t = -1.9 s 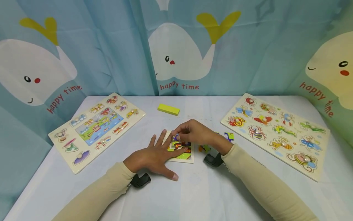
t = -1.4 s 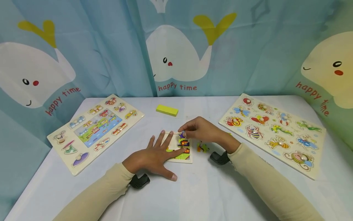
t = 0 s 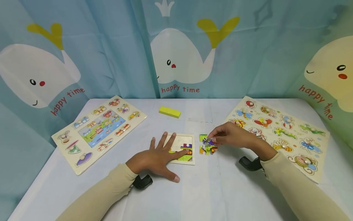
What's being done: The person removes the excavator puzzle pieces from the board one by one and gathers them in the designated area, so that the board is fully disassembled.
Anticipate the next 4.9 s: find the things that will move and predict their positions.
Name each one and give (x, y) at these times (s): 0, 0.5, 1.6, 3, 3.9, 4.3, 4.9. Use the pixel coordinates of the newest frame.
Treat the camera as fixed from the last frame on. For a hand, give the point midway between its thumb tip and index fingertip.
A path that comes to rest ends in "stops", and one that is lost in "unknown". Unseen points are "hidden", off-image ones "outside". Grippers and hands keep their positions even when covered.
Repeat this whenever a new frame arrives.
purple and orange jigsaw piece: (210, 144) (216, 149) (218, 152) stops
right hand: (218, 140) (222, 145) (222, 142) (195, 139) (193, 141) stops

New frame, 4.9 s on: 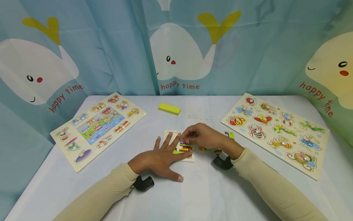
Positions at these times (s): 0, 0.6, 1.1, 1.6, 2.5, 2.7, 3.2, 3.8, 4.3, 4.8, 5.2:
purple and red striped jigsaw piece: (186, 144) (187, 143) (197, 142) (211, 143) (228, 147) (228, 148) (230, 150) stops
right hand: (191, 141) (192, 142) (203, 139) (217, 139) (232, 144) (232, 145) (233, 145) (232, 141) (213, 134) (196, 136) (185, 139)

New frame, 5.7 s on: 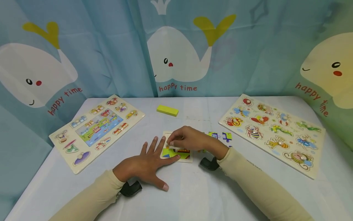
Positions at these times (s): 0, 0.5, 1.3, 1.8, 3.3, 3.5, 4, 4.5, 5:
green jigsaw corner piece with blue patch: (167, 153) (167, 153) (166, 152) (172, 147) (200, 155) (201, 157) stops
right hand: (177, 144) (173, 143) (172, 149) (178, 143) (207, 150) (208, 154) stops

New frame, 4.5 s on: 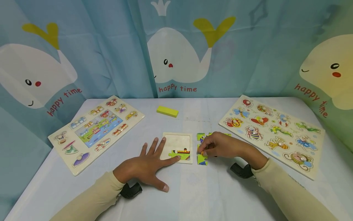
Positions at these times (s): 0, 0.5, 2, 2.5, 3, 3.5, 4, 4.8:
lime green jigsaw edge piece: (175, 154) (175, 154) (175, 154) (175, 154) (176, 154) (178, 154) (182, 146) (204, 150)
right hand: (209, 155) (209, 155) (188, 141) (183, 144) (181, 145) (183, 151) (186, 143) (209, 148)

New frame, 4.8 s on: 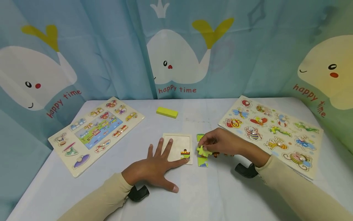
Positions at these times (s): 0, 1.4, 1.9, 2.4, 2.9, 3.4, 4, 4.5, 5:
lime green jigsaw edge piece: (204, 151) (216, 162) stops
right hand: (209, 148) (220, 159) (214, 151) (201, 147) (195, 147) (191, 147) (190, 147) (190, 154) (191, 150)

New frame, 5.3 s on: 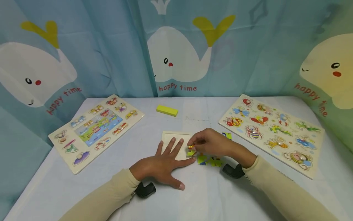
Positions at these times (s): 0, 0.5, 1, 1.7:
green jigsaw corner piece with orange track: (191, 151) (203, 148) (215, 148) (225, 158)
right hand: (197, 147) (209, 144) (219, 146) (231, 152)

